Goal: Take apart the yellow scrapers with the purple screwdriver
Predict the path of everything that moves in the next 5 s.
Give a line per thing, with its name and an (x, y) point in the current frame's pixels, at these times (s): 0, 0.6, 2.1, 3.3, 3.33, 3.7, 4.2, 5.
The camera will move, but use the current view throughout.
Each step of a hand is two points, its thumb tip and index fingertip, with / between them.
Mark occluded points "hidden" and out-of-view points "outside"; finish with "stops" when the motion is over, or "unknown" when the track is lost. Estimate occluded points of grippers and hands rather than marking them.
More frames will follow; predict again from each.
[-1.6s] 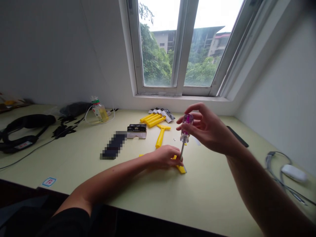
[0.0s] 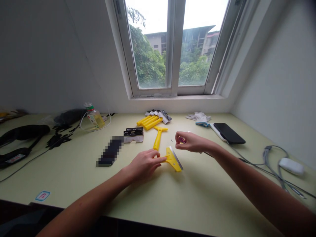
purple-handled screwdriver: (184, 140) (184, 142) (195, 137) (201, 177) (200, 176) (192, 167) (187, 152) (202, 163)
yellow scraper: (165, 159) (165, 159) (165, 162) (156, 158) (155, 158) (155, 158) (154, 158) (155, 161)
yellow clamp plate: (173, 160) (173, 160) (175, 163) (164, 158) (164, 158) (165, 158) (164, 158) (170, 146)
metal scraper blade: (177, 158) (179, 154) hidden (189, 137) stops
small metal nuts: hidden hidden (174, 170) (175, 170) (174, 169) (171, 156) (170, 143) hidden
left hand: (159, 164)/(167, 160) (159, 163)/(167, 160) (162, 166)/(169, 163) (151, 162)/(159, 157) (151, 162)/(159, 157) (151, 162)/(158, 157) (151, 162)/(158, 158) (161, 156)/(166, 153)
right hand: (176, 148)/(178, 144) (181, 149)/(178, 141) (190, 142)/(187, 138) (189, 184)/(173, 172) (189, 184)/(173, 171) (179, 169)/(169, 158) (176, 151)/(170, 143) (174, 152)/(169, 148)

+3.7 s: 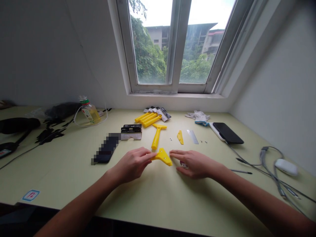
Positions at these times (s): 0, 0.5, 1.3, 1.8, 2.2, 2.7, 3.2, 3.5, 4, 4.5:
purple-handled screwdriver: (193, 167) (187, 151) (202, 163) stops
yellow scraper: (155, 157) (153, 157) (154, 160) (153, 168) (155, 172) (157, 174) (155, 170) (155, 170) (154, 171) (156, 169)
yellow clamp plate: (164, 157) (163, 158) (171, 145) (169, 147) (169, 151) (167, 146) (192, 126) (188, 135) (181, 137) (181, 136)
small metal nuts: (170, 155) (169, 141) hidden hidden hidden hidden (170, 140) stops
left hand: (150, 161)/(158, 156) (150, 161)/(158, 157) (161, 155)/(165, 152) (164, 155)/(168, 151) (168, 152)/(169, 152) (167, 150)/(168, 145) stops
right hand: (179, 168)/(168, 157) (175, 150)/(169, 141) (175, 151)/(169, 147) (172, 154)/(170, 156) (172, 155)/(170, 156) (169, 151)/(168, 146) (191, 127)/(191, 128) (189, 134)/(186, 129) (179, 134)/(180, 130) (170, 135)/(168, 138)

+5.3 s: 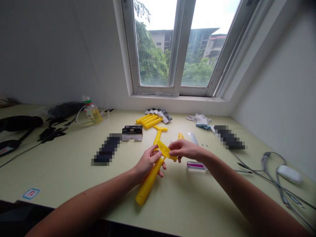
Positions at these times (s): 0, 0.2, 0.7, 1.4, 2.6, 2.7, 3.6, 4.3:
left hand: (164, 151)/(164, 148) (165, 152)/(165, 149) (165, 154)/(166, 151) (166, 154)/(167, 150) (165, 153)/(167, 153) (165, 152)/(166, 153) (160, 150)/(164, 158) (162, 151)/(164, 157)
right hand: (168, 155)/(167, 155) (169, 157)/(168, 158) (170, 160)/(172, 161) (171, 162)/(175, 164) (174, 159)/(170, 159) (173, 158)/(171, 160) (168, 156)/(167, 154) (170, 154)/(170, 158)

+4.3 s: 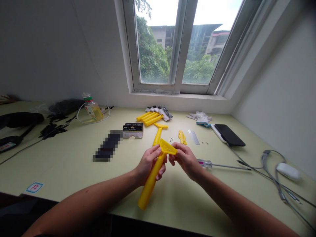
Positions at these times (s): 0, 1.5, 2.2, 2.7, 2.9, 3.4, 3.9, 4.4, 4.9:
yellow scraper: (155, 172) (155, 171) (154, 170) (152, 166) stops
small metal screws: hidden hidden hidden (171, 158) (171, 158) (171, 158) (170, 156) (189, 152) (206, 144)
left hand: (162, 148)/(164, 153) (163, 148)/(166, 151) (162, 146)/(163, 151) (159, 144)/(160, 147) stops
right hand: (171, 151)/(171, 154) (171, 150)/(170, 157) (170, 153)/(169, 152) (178, 154)/(176, 156) (178, 158)/(175, 160) (175, 159)/(172, 162) (172, 157)/(172, 160) (190, 152)/(192, 156) (208, 146)/(208, 148)

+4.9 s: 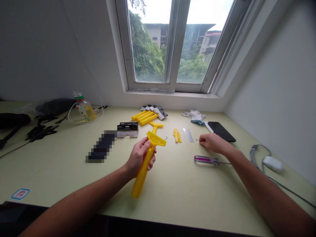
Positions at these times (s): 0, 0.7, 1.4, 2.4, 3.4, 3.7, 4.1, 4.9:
yellow scraper: (146, 163) (149, 162) (140, 140) (150, 135) (150, 139) (149, 133) stops
yellow scraper: (150, 118) (150, 118) (150, 118) (150, 118) (150, 118) (151, 117) (152, 116) (154, 140)
black and white cardboard sleeve: (161, 113) (161, 113) (161, 113) (161, 113) (161, 113) (161, 113) (163, 113) (172, 136)
left hand: (152, 141)/(153, 144) (152, 140)/(153, 143) (146, 127)/(145, 124) (158, 124)/(152, 121) (161, 134)/(154, 129) (159, 120)/(155, 118) (155, 117)/(154, 114) (152, 145)/(152, 142)
right hand: (202, 143)/(202, 145) (198, 139)/(195, 140) (200, 139)/(199, 140) (201, 139)/(200, 141) (201, 140)/(200, 141) (201, 140)/(200, 141) (201, 139)/(200, 142) (182, 136)/(179, 136)

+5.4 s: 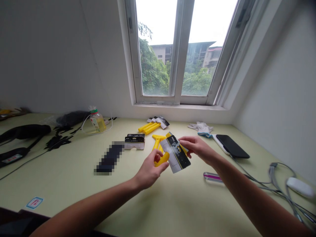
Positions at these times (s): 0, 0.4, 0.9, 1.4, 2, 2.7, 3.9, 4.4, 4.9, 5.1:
yellow scraper: (164, 159) (165, 171) (175, 183) (176, 186) (192, 131) (191, 138) (188, 153) (186, 161) (183, 153) (185, 157)
black and white cardboard sleeve: (175, 153) (179, 154) (179, 160) (176, 162) (161, 154) (135, 142) (135, 141) stops
left hand: (170, 162)/(164, 158) (169, 150)/(164, 142) (172, 172)/(175, 169) (166, 173)/(174, 176) (150, 155)/(152, 159) (130, 144)/(131, 139) (134, 149)/(138, 139) unknown
right hand: (179, 143)/(178, 147) (180, 144)/(176, 144) (180, 142)/(177, 139) (181, 146)/(177, 141) (219, 115)/(224, 111) (210, 119)/(216, 114) (198, 129)/(199, 122) (191, 132)/(195, 126) (193, 128)/(197, 123) (194, 128)/(198, 123)

